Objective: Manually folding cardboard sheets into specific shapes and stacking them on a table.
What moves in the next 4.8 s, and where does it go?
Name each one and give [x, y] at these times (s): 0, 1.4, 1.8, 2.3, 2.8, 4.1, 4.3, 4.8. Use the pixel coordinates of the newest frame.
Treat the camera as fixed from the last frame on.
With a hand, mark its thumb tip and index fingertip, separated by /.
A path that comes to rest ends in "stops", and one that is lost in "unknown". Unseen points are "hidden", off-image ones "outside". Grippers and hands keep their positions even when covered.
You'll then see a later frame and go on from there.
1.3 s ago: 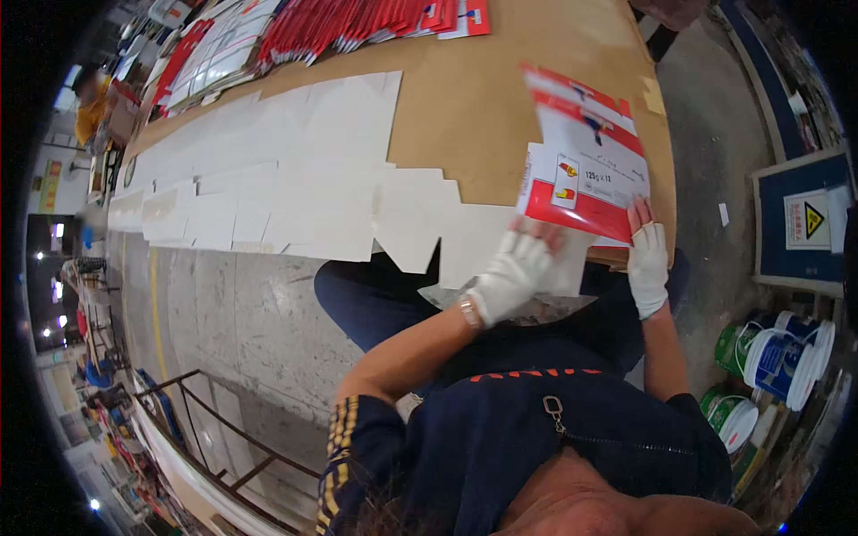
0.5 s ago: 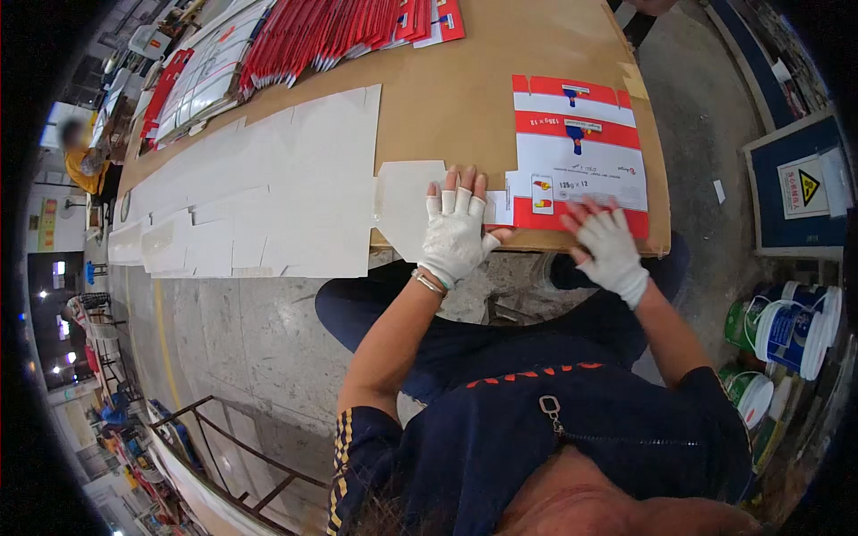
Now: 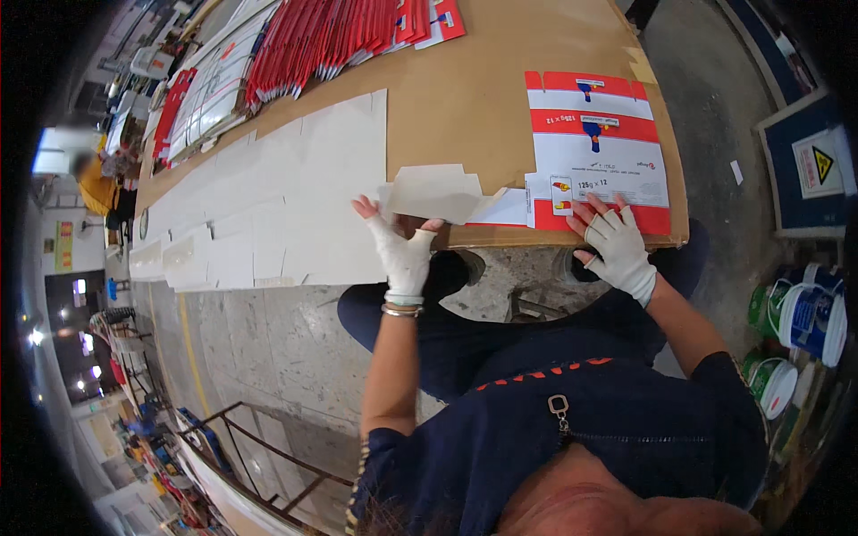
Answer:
red and white printed carton blank: [579, 167] [590, 162] [588, 161] [567, 141] outside [441, 6] stops
red and white printed carton blank: [332, 190] [332, 190] [332, 190] [332, 190] [330, 178] [580, 192] [565, 185] [583, 177]
left hand: [434, 222]/[379, 192] [524, 238]/[525, 194] [528, 197]/[516, 154] [523, 280]/[497, 220] [384, 278]/[371, 250] [504, 241]/[493, 200] [526, 259]/[526, 233] [577, 242]/[569, 197]
right hand: [581, 256]/[571, 217] [582, 247]/[561, 229] [590, 241]/[566, 224] [645, 229]/[643, 219] [473, 9]/[477, 6] [648, 264]/[649, 247] [650, 252]/[663, 226] [647, 257]/[658, 239]

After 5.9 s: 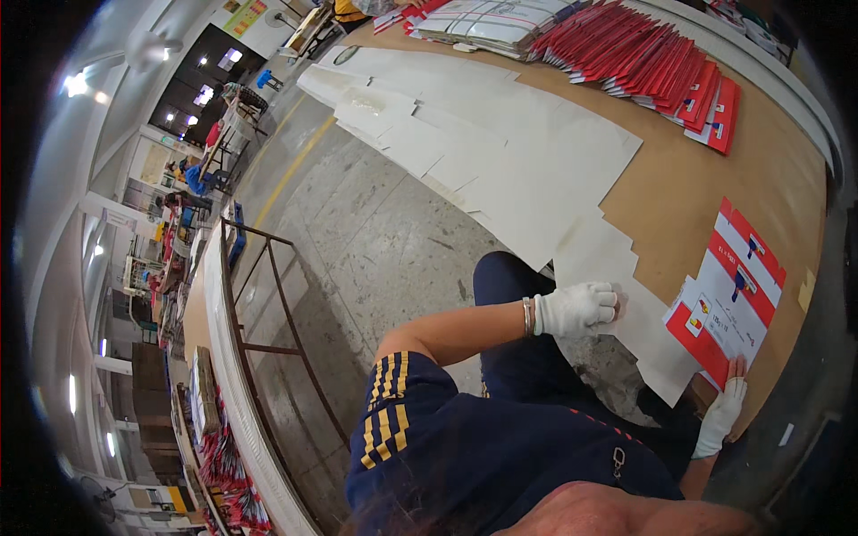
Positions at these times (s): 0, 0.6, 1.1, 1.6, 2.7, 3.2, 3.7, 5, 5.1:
red and white printed carton blank: [711, 306] [733, 317] [721, 314] [723, 313] [724, 311] [749, 259] [721, 108] [723, 115] [723, 115]
red and white printed carton blank: [550, 167] [550, 167] [550, 167] [550, 167] [550, 167] [550, 167] [549, 153] [706, 317] [709, 320]
left hand: [602, 328]/[612, 317] [638, 293]/[645, 276] [580, 286]/[616, 255] [629, 270]/[634, 232] [681, 291]/[698, 246] [580, 294]/[585, 238] [537, 240]/[542, 230] [667, 345]/[684, 326] [672, 358]/[697, 333]
right hand: [726, 385]/[735, 357] [722, 399]/[742, 366] [667, 379]/[684, 346] [678, 374]/[681, 345] [665, 390]/[671, 367] [770, 353]/[768, 349] [724, 140]/[728, 131] [726, 416]/[747, 419] [710, 429]/[728, 430]

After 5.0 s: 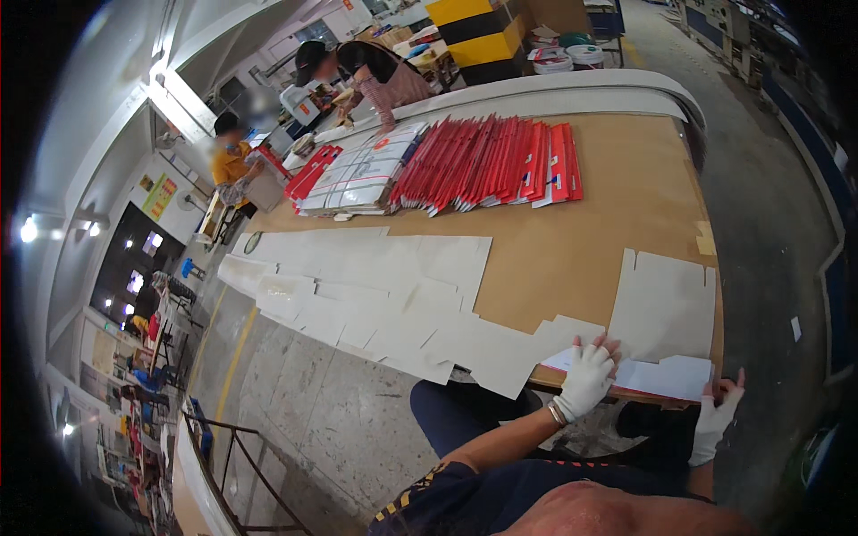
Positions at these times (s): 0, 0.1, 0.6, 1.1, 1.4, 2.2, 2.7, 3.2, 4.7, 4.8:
red and white printed carton blank: [630, 338] [633, 339] [704, 337] [634, 316] [664, 318] [640, 332] [646, 331] [646, 332] [572, 175] [572, 175]
red and white printed carton blank: [416, 297] [416, 297] [416, 297] [416, 297] [416, 297] [416, 297] [416, 297] [416, 297] [501, 321] [509, 320]
left hand: [608, 382]/[615, 358] [619, 389]/[628, 356] [633, 424]/[650, 371] [525, 394]/[541, 382] [558, 367]/[560, 352] [534, 350]/[504, 327] [577, 389]/[590, 349] [579, 384]/[589, 349] [549, 390]/[542, 381] [552, 393]/[547, 378]
right hand: [705, 389]/[728, 374] [698, 409]/[718, 395] [688, 388]/[700, 371] [689, 369]/[684, 344] [687, 389]/[693, 350] [626, 405]/[628, 369] [637, 387]/[624, 366] [632, 405]/[619, 379] [566, 363]/[547, 346] [577, 364]/[562, 350]

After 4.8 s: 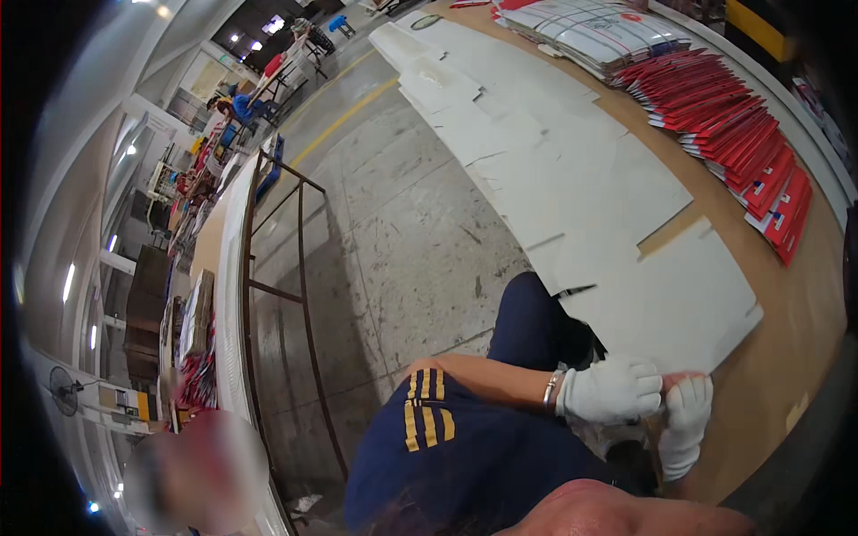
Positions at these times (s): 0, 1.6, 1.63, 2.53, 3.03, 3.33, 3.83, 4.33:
red and white printed carton blank: [657, 297] [705, 472] [711, 476] [730, 414] [707, 406] stops
left hand: [633, 407]/[645, 393] [631, 479]/[684, 461] [629, 479]/[684, 459] [644, 362]/[659, 350] [597, 337]/[637, 313] [646, 333]/[642, 300] [640, 399]/[680, 380] [640, 396]/[676, 376]
right hand: [666, 400]/[673, 378] [664, 492]/[661, 485] [671, 500]/[672, 494] [690, 482]/[723, 459] unknown

